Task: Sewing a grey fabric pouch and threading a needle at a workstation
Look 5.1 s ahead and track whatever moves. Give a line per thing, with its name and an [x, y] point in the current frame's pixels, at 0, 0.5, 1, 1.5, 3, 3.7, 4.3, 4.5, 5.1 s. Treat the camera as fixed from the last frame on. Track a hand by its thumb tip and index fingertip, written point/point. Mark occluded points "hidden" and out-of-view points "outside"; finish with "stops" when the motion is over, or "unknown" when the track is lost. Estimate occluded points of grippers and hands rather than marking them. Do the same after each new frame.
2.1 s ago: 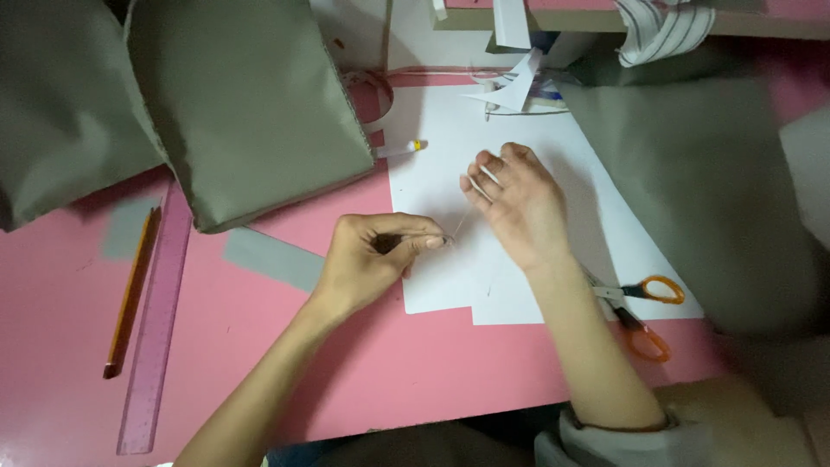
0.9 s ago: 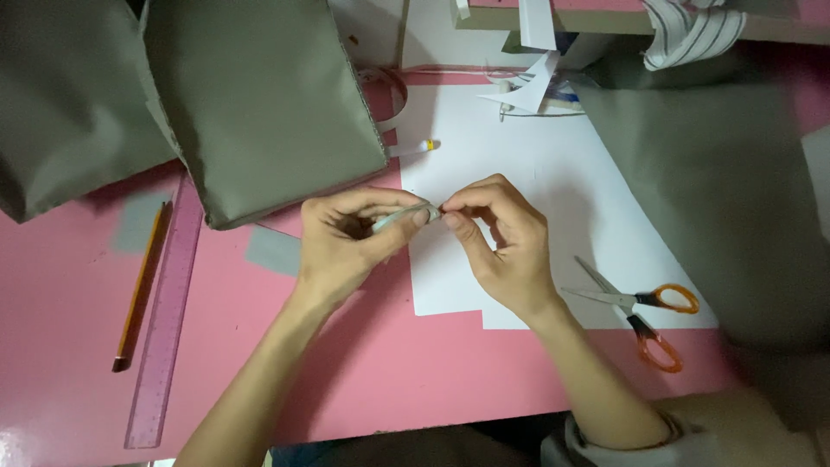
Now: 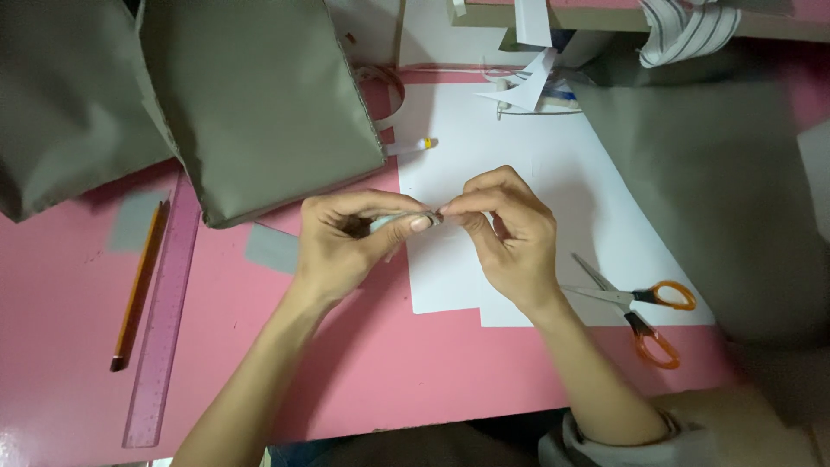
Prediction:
long grey fabric strip: [390, 221] [388, 225] [392, 226] [384, 274] [370, 284] [369, 293] [367, 295] [366, 297] [375, 293]
sewing needle with thread: [437, 211] [440, 215] [443, 215] [448, 230] [426, 215] [420, 219] [417, 221] [419, 222] [430, 217]
left hand: [427, 219]/[425, 205] [432, 224]/[427, 207] [430, 227]/[427, 211] [435, 242]/[433, 224] [425, 222]/[423, 218] [414, 220]/[417, 215] [409, 224]/[408, 227] [412, 227]/[406, 227] [420, 229]/[424, 219]
right hand: [452, 201]/[444, 208] [454, 197]/[446, 209] [454, 202]/[451, 212] [449, 205]/[447, 228] [436, 207]/[430, 217] [426, 217]/[423, 213] [425, 221]/[422, 222] [424, 221]/[423, 223] [451, 207]/[431, 227]

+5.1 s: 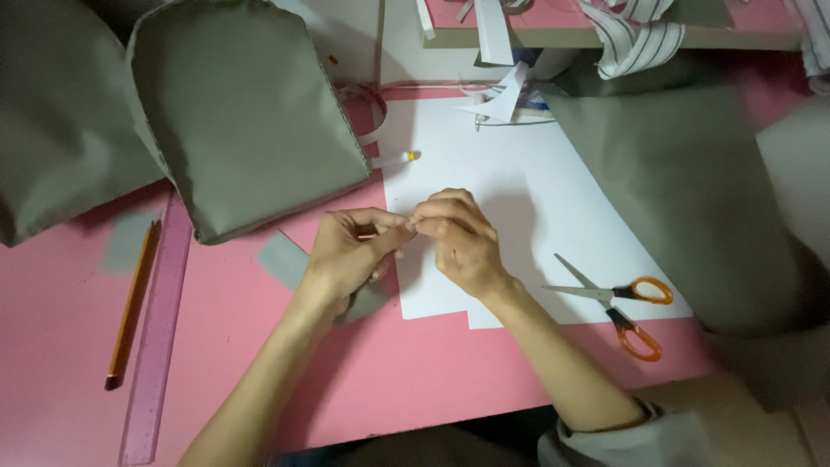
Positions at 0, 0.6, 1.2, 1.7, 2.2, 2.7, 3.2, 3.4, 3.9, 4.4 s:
long grey fabric strip: [364, 298] [327, 296] [364, 211] [373, 216] [370, 217] [368, 237] [365, 230] [375, 239] stops
sewing needle with thread: [414, 223] [602, 129] [444, 197] [414, 207] [414, 208] [417, 210] [411, 201] [420, 205] [424, 221] [465, 176]
left hand: [405, 235]/[408, 225] [387, 208]/[387, 203] [394, 204]/[390, 190] [399, 212]/[393, 198] [396, 209]/[390, 196] [397, 220]/[408, 212] [396, 216]/[405, 202] [403, 224]/[415, 215] [413, 230]/[422, 223] [416, 233]/[422, 220]
right hand: [433, 213]/[415, 232] [635, 139]/[632, 138] [458, 199]/[454, 196] [418, 218]/[418, 213] [419, 217]/[416, 212] [425, 215]/[423, 211] [418, 227]/[420, 241] [425, 224]/[429, 242] [432, 215]/[422, 223] [470, 172]/[465, 178]

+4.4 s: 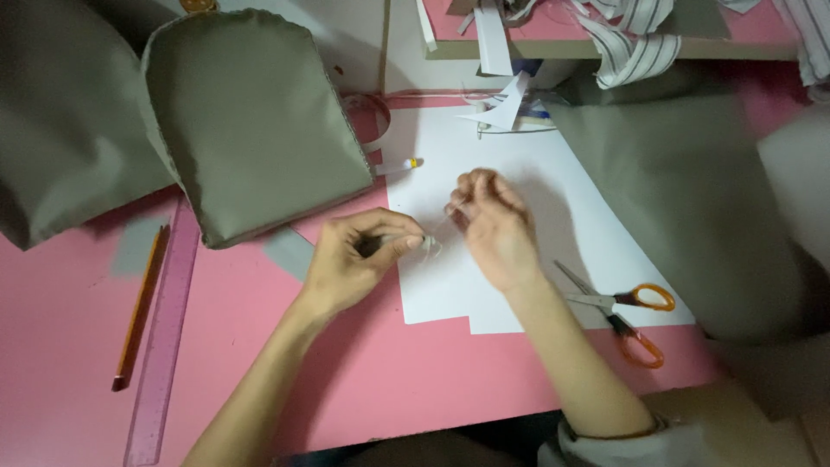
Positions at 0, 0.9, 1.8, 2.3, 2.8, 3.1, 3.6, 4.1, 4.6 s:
long grey fabric strip: [379, 241] [383, 237] [362, 237] [369, 238] [370, 239] [369, 239] [369, 241] [357, 290] [359, 292]
sewing needle with thread: [467, 184] [564, 151] [435, 205] [424, 219] stops
left hand: [418, 239]/[424, 227] [410, 235]/[415, 225] [406, 232]/[408, 216] [409, 236]/[412, 222] [411, 235]/[414, 224] [412, 234]/[415, 225] [410, 235]/[414, 226] [408, 232]/[404, 218] [409, 235]/[408, 221]
right hand: [471, 180]/[466, 186] [569, 148]/[560, 151] [443, 201]/[445, 191] [439, 207]/[429, 214] [442, 207]/[431, 220] [443, 207]/[429, 220] [443, 206]/[430, 222] [433, 208]/[427, 212] [433, 213]/[428, 220]

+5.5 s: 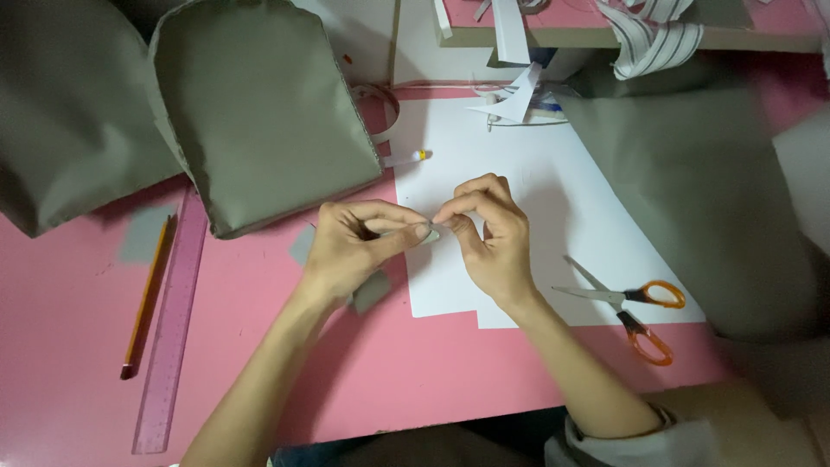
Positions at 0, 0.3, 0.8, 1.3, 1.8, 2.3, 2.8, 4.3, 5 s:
long grey fabric strip: [370, 288] [367, 287] [366, 291] [371, 296] [361, 294] [366, 299] [368, 302] [366, 308] [360, 294]
sewing needle with thread: [432, 222] [429, 215] [422, 218] [425, 219] [457, 195] [416, 227] [414, 236] [641, 132] [429, 207]
left hand: [429, 232]/[427, 219] [421, 227]/[417, 215] [418, 234]/[418, 221] [418, 227]/[418, 219] [413, 225]/[411, 217] [414, 232]/[414, 226] [413, 237]/[412, 234] [417, 231]/[424, 222] [411, 211]/[412, 203]
right hand: [443, 208]/[438, 222] [433, 209]/[434, 214] [431, 222]/[419, 221] [432, 228]/[425, 226] [466, 203]/[458, 193] [424, 243]/[418, 223] [417, 248]/[417, 234] [640, 131]/[633, 134] [440, 206]/[437, 206]

